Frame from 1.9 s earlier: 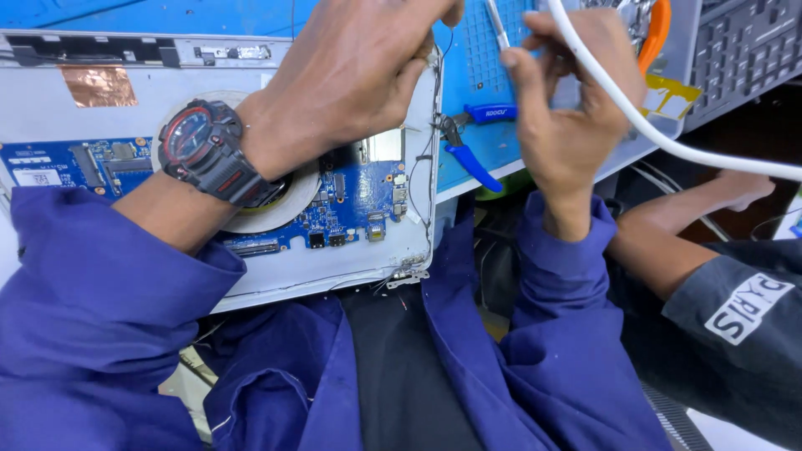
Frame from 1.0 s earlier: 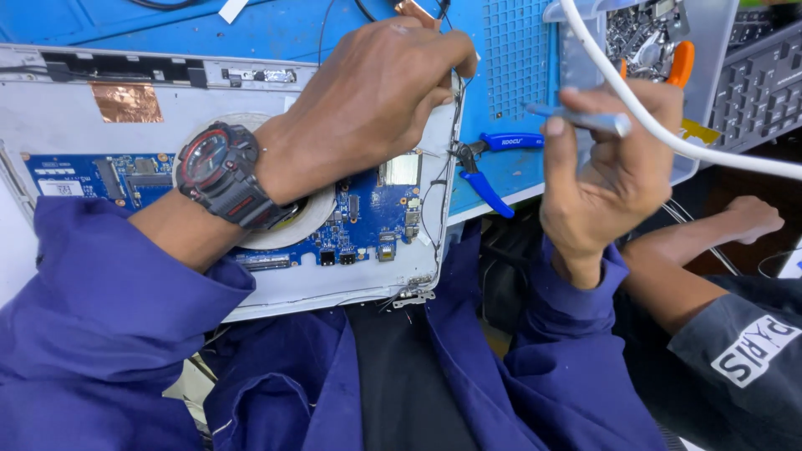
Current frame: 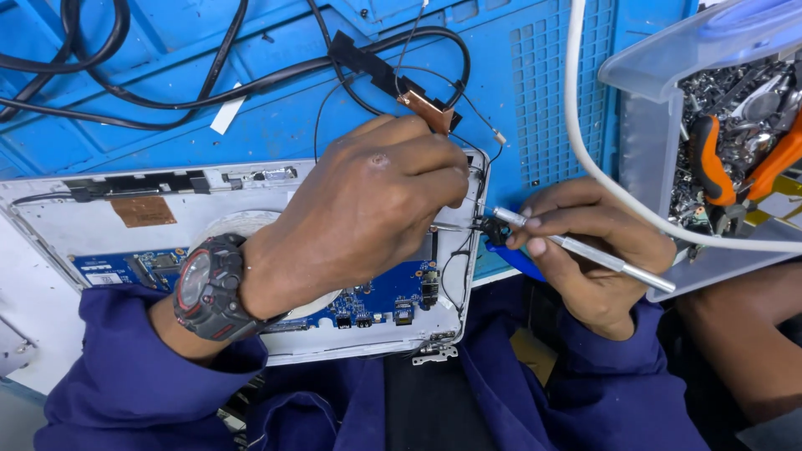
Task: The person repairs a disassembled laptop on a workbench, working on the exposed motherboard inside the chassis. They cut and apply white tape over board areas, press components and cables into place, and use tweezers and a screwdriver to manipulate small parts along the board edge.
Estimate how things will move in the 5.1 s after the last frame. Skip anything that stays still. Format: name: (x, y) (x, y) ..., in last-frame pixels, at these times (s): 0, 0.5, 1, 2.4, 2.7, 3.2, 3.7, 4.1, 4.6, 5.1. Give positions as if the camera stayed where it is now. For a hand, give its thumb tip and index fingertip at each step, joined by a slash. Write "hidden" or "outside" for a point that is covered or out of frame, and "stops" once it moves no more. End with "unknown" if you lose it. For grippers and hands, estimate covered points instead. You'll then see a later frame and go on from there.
silver craft knife: (576, 247) (572, 245) (570, 244) (600, 266) (562, 260) (502, 202) (505, 191) (502, 189) (505, 196) (498, 192)
small copper foil antenna piece: hidden hidden hidden hidden hidden (465, 189) (478, 182) (485, 180) stops
left hand: (441, 181)/(451, 194) (439, 178)/(452, 188) (432, 179)/(451, 190) (431, 171)/(454, 191) (442, 175)/(453, 192) (458, 176)/(456, 189) (477, 186)/(466, 195) (485, 183)/(467, 200) stops
right hand: (528, 234)/(529, 229) (526, 233)/(525, 229) (524, 234)/(524, 233) (565, 318)/(572, 240) (561, 319)/(565, 274) (520, 204)/(510, 206) (528, 199)/(514, 189) (527, 197)/(511, 188) (525, 205)/(512, 195) (521, 193)/(511, 192)

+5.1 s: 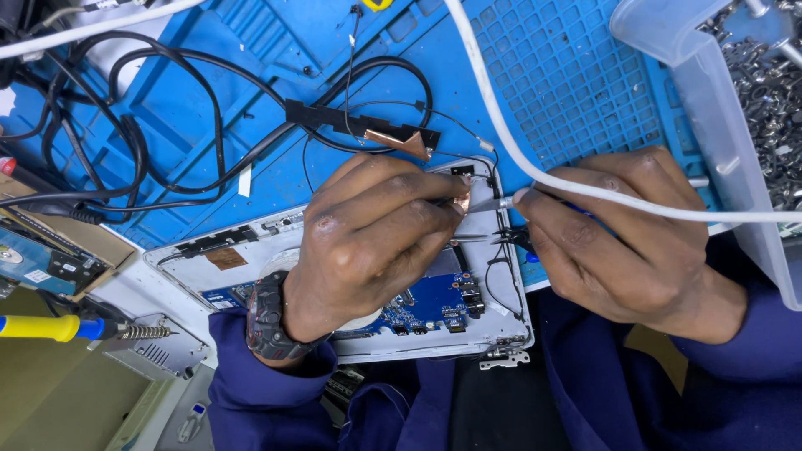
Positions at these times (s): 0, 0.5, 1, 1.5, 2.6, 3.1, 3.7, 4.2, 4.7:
silver craft knife: (505, 202) (502, 210) (506, 200) (505, 204) (519, 203) (513, 217) (511, 213) stops
left hand: (459, 213)/(449, 226) (457, 213)/(450, 225) (460, 213)/(452, 224) (459, 218)/(455, 222) (467, 213)/(463, 211) (466, 209)/(463, 204) (465, 213)/(462, 210) (467, 207)/(460, 208) (466, 207)/(460, 203)
right hand: (532, 199)/(521, 200) (532, 211)/(518, 207) (545, 187)/(524, 197) (561, 195)/(521, 198) (535, 201)/(535, 198) (532, 209)/(533, 214) (536, 218)/(524, 212) (537, 203)/(528, 201) (528, 206)/(526, 202)

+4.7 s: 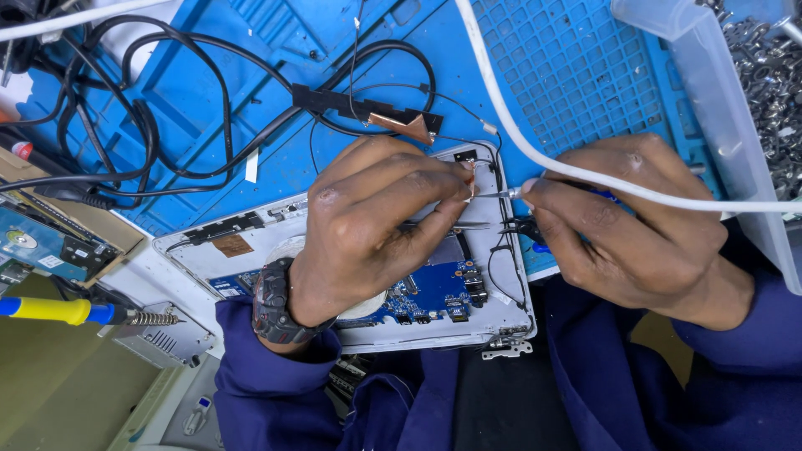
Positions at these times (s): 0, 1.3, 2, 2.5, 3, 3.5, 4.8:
silver craft knife: (514, 193) (512, 195) (510, 194) (506, 197) (508, 206) (564, 258) (586, 274)
left hand: (469, 190)/(463, 186) (471, 190)/(457, 190) (471, 191)/(464, 188) (471, 193)/(468, 193) (456, 188)/(462, 195) (443, 166)/(453, 177) (440, 170)/(435, 215)
right hand: (530, 190)/(529, 187) (532, 184)/(527, 196) (547, 174)/(526, 191) (552, 190)/(522, 195) (542, 192)/(526, 206) (568, 265)/(562, 286) (504, 237)/(532, 216)

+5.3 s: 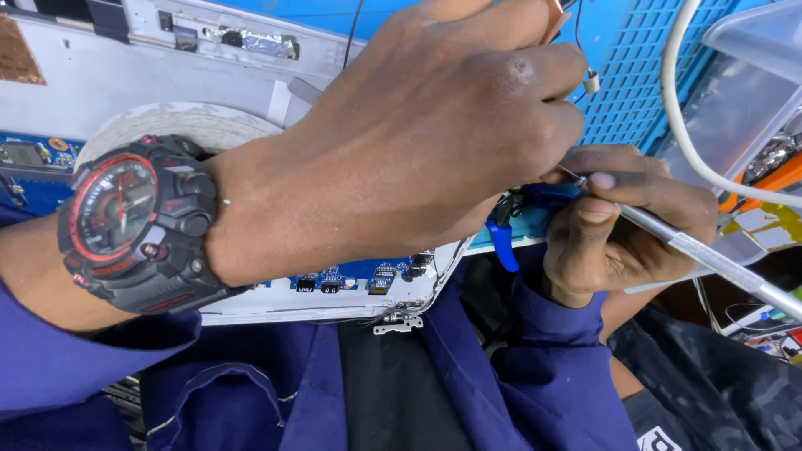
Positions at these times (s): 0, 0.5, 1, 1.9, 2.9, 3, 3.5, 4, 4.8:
silver craft knife: (689, 246) (690, 244) (689, 244) (692, 244) (680, 262) (683, 259) (681, 256) (684, 252) (692, 280)
left hand: (502, 98)/(483, 146) (503, 92)/(479, 147) (510, 77)/(472, 145) (512, 76)/(477, 143) (551, 114)/(482, 141) (551, 117)/(487, 143) (544, 128)/(501, 141) (526, 122)/(511, 139) (536, 133)/(516, 141)
right hand: (600, 194)/(608, 187) (599, 191)/(610, 186) (597, 192)/(597, 183) (603, 194)/(609, 188) (586, 194)/(587, 182) (588, 192)/(587, 182) (587, 188)/(588, 180) (591, 184)/(591, 178) (604, 214)/(604, 195)

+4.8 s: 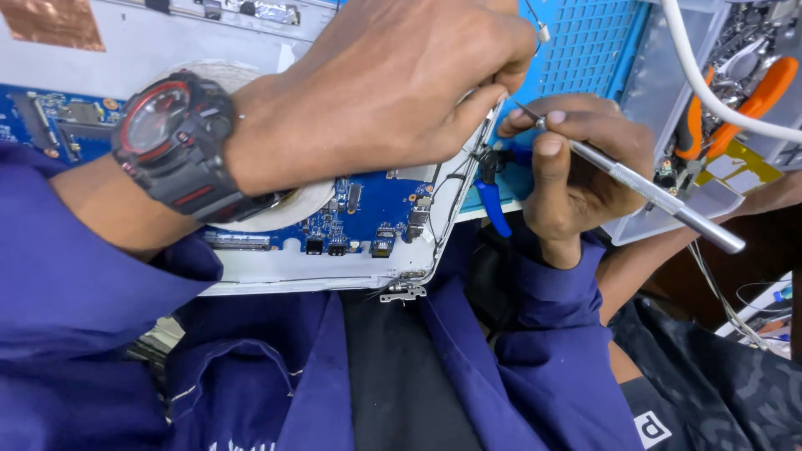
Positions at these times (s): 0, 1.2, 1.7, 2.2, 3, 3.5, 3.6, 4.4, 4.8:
silver craft knife: (630, 178) (494, 254) (557, 267) (559, 269) (534, 176) (534, 169) (534, 166) (542, 175) (542, 174)
small copper foil antenna piece: hidden hidden hidden (489, 108) (497, 100) (498, 107) (499, 104) (507, 112) (505, 102)
small white tape backing strip: hidden (531, 113) (542, 93) (542, 93) (542, 93) (542, 93) (542, 93) hidden hidden
right hand: (551, 132)/(553, 123) (533, 179)/(522, 180) (595, 207)/(594, 207) (582, 208)/(579, 217) (543, 115)/(527, 110) (546, 114)/(526, 98) (549, 112)/(528, 96) (531, 118)/(532, 119) (542, 111)/(523, 110)

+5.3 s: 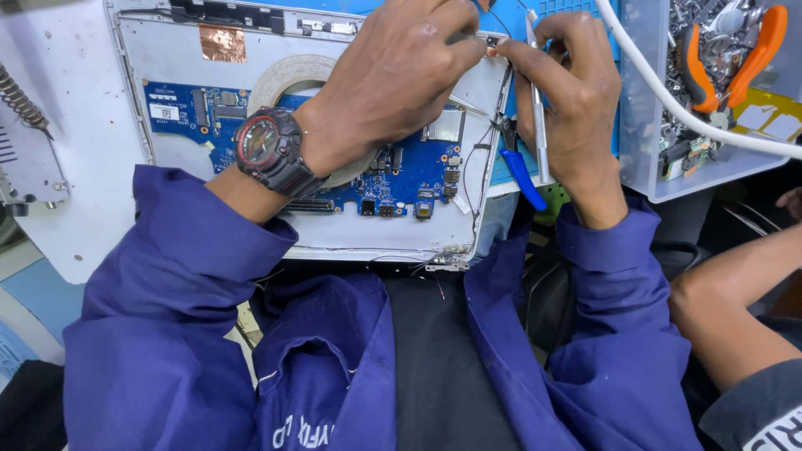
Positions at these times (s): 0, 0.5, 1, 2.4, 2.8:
silver craft knife: (538, 100) (536, 100) (540, 97) (613, 43) (594, 45)
small copper foil antenna piece: (491, 49) (494, 45) (496, 44) stops
left hand: (461, 50)/(455, 58) (472, 52)/(469, 54) (476, 51)/(480, 45) (474, 46)/(486, 34) (476, 46)/(487, 31)
right hand: (529, 43)/(505, 44) (529, 42)/(508, 42) (528, 38)/(509, 44) (541, 37)/(524, 40) (527, 39)/(522, 50)

